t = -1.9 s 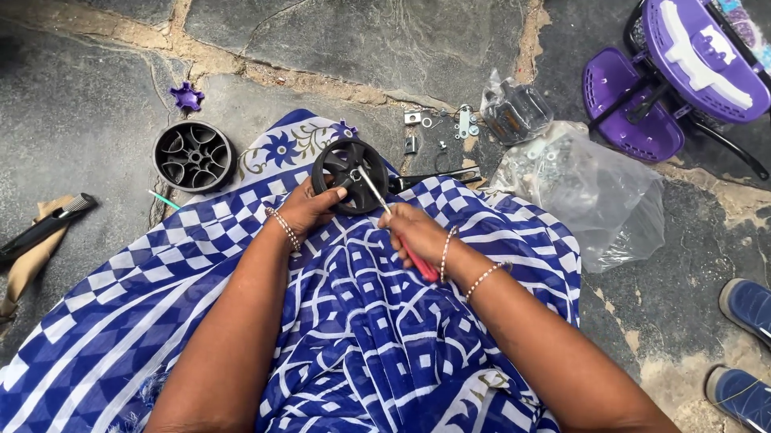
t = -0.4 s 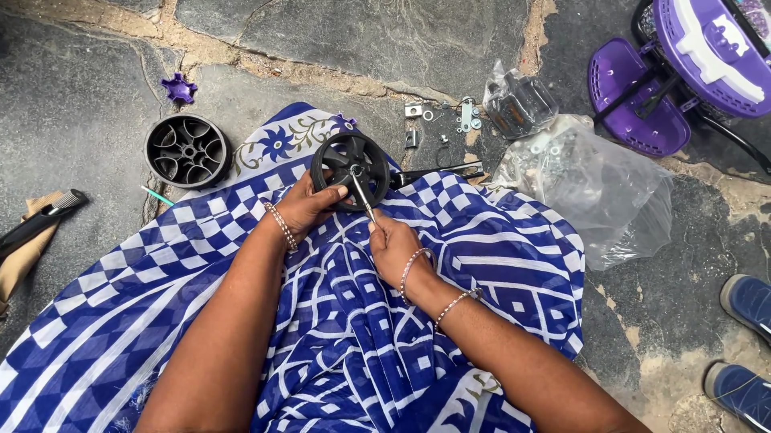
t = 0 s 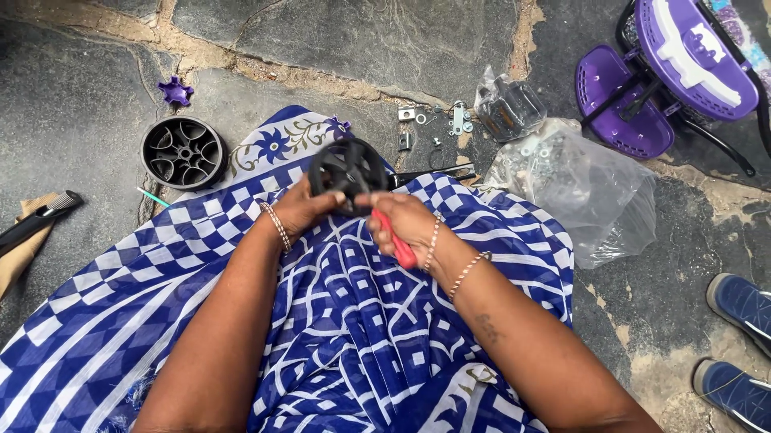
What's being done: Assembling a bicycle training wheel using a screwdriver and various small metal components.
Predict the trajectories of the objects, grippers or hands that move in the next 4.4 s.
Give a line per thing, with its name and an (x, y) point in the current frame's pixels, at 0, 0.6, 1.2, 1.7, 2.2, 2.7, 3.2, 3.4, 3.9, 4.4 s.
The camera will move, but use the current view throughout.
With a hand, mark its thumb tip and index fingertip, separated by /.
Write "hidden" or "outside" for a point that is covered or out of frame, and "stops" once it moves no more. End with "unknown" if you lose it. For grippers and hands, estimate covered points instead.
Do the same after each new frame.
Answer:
black training wheel with metal axle bolt: (349, 177) (357, 194) (360, 202) (357, 199) (359, 200) (358, 198) (362, 199) (366, 199) (365, 211) (349, 177)
red-handled screwdriver: (379, 219) (410, 241) (420, 228) (416, 221) (423, 226) (420, 222) (414, 214) (432, 214) (464, 206) (433, 211)
left hand: (342, 195)/(335, 176) (336, 185)/(338, 205) (344, 212)/(344, 204) (338, 211)/(340, 200) (339, 211)/(340, 201) (340, 210)/(339, 198) (345, 209)/(343, 193) (345, 208)/(346, 194) (346, 205)/(352, 213) (336, 193)/(344, 184)
right hand: (372, 204)/(358, 208) (408, 246)/(395, 240) (415, 241)/(402, 211) (417, 225)/(401, 198) (426, 235)/(400, 202) (419, 223)/(404, 198) (402, 217)/(401, 187) (427, 216)/(437, 209) (454, 209)/(451, 177) (424, 220)/(426, 199)

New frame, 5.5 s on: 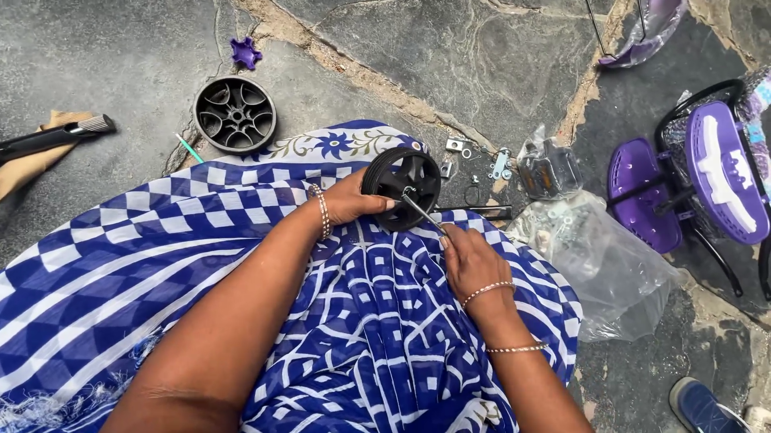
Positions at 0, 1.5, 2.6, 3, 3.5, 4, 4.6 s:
red-handled screwdriver: (449, 238) (468, 223) (470, 220) (468, 216) (462, 213) (465, 212) (458, 207)
left hand: (392, 206)/(400, 180) (395, 213)/(397, 196) (395, 211)/(396, 193) (397, 210)/(398, 192) (394, 206)/(393, 190) (392, 200)/(393, 186) (393, 196)/(397, 182)
right hand: (445, 241)/(447, 227) (434, 213)/(430, 175) (415, 203)/(430, 175) (413, 200)/(424, 170) (412, 195)/(423, 168) (410, 183)/(419, 172) (429, 194)/(430, 164)

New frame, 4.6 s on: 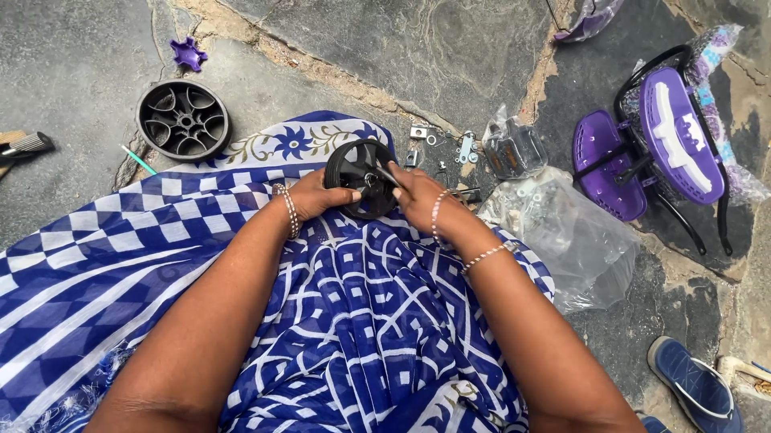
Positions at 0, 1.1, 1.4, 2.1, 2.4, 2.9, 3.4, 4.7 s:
right hand: (393, 191)/(392, 162) (407, 208)/(396, 188) (398, 204)/(393, 175) (384, 195)/(390, 167) (390, 197)/(382, 167) (383, 196)/(389, 168) (378, 189)/(385, 166) (378, 190)/(387, 171)

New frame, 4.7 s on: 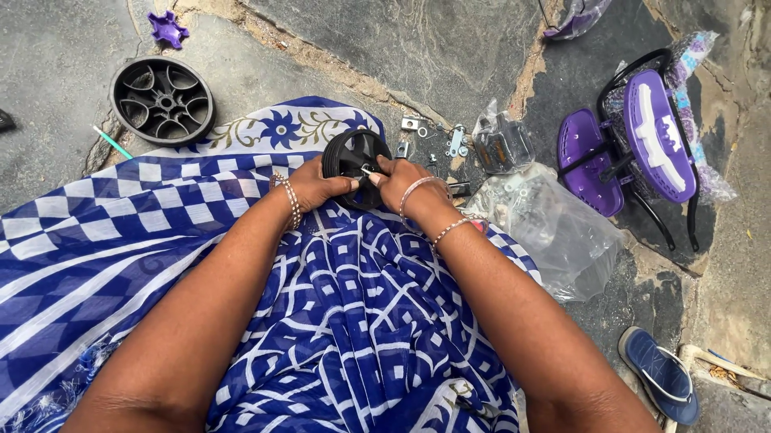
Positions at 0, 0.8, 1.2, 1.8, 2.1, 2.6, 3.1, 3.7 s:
right hand: (371, 177)/(380, 158) (370, 167)/(381, 165) (371, 163)/(381, 169) (382, 164)/(382, 152) (377, 176)/(384, 150) (379, 178)/(389, 149) (371, 163)/(382, 150) (375, 161)/(382, 169)

